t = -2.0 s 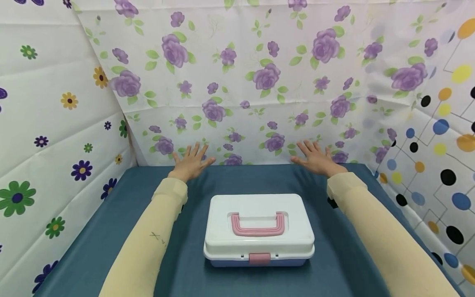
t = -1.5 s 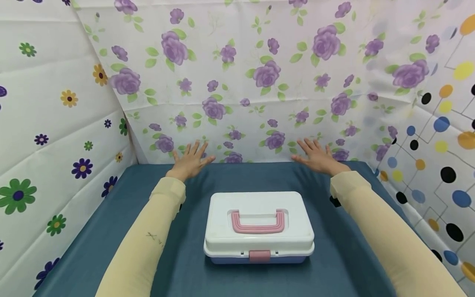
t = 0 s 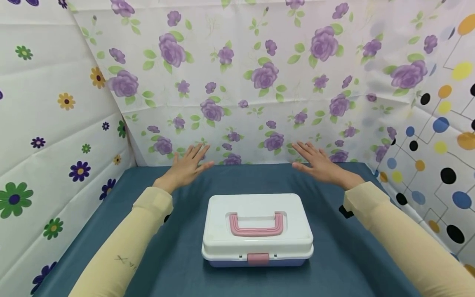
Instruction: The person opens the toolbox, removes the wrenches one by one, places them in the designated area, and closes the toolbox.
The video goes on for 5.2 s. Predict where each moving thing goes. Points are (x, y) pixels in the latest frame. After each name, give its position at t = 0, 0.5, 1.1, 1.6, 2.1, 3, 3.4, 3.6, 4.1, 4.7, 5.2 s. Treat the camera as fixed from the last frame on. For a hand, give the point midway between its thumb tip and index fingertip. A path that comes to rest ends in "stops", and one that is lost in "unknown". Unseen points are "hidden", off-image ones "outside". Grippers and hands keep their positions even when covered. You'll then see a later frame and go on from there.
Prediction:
right hand: (289, 154) (288, 155) (287, 158) (285, 164) (284, 174) (283, 197) (282, 211) (280, 218) (278, 229) (275, 238) (274, 238)

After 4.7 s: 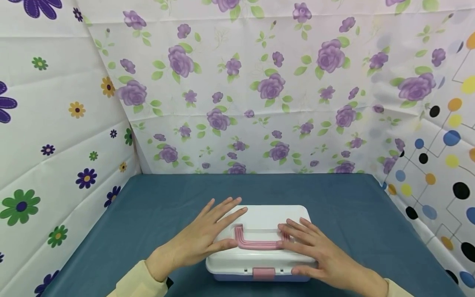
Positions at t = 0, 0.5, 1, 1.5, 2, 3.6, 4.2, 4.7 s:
left hand: (239, 223) (240, 225) (252, 240) (268, 265) (273, 276) (269, 291) (271, 294) (272, 290)

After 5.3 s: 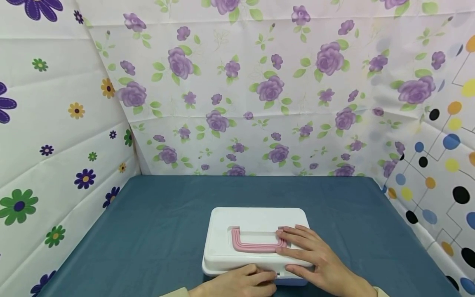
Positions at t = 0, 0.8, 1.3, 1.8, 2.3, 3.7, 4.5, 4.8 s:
left hand: (269, 294) outside outside outside outside (247, 265) (232, 256) (232, 256)

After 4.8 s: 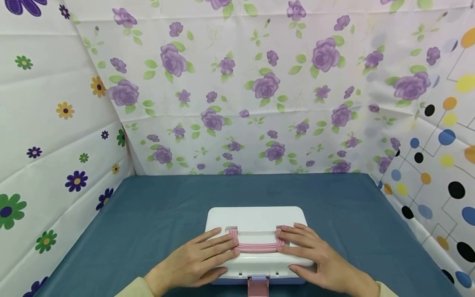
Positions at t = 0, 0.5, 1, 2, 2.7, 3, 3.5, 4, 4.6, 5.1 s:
left hand: (230, 257) (229, 259) (229, 257) (228, 226) (229, 212) (229, 208) (229, 204) (234, 216) (226, 224) (226, 222)
right hand: (279, 253) (283, 253) (283, 251) (283, 221) (281, 207) (281, 203) (281, 199) (281, 199) (281, 200) (287, 216)

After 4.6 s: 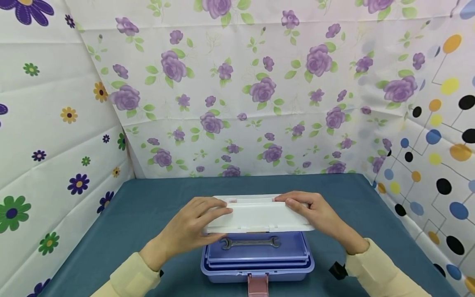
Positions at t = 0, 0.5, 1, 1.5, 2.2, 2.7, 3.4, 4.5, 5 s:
white and blue toolbox with pink handle: (258, 238) (257, 238) (258, 238) (258, 238) (257, 232) (257, 229) (257, 228) stops
left hand: (226, 222) (226, 220) (225, 219) (223, 212) (223, 198) (223, 191) (223, 187) (216, 179) (212, 177)
right hand: (278, 199) (284, 213) (289, 221) (290, 212) (288, 195) (286, 189) (287, 185) (290, 177) (294, 174)

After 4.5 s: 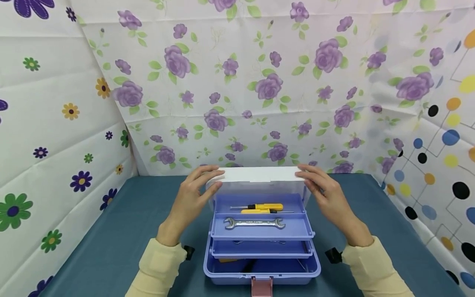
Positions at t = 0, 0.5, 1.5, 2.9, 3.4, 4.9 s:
left hand: (220, 179) (215, 177) (209, 178) (210, 181) (211, 180) (214, 183)

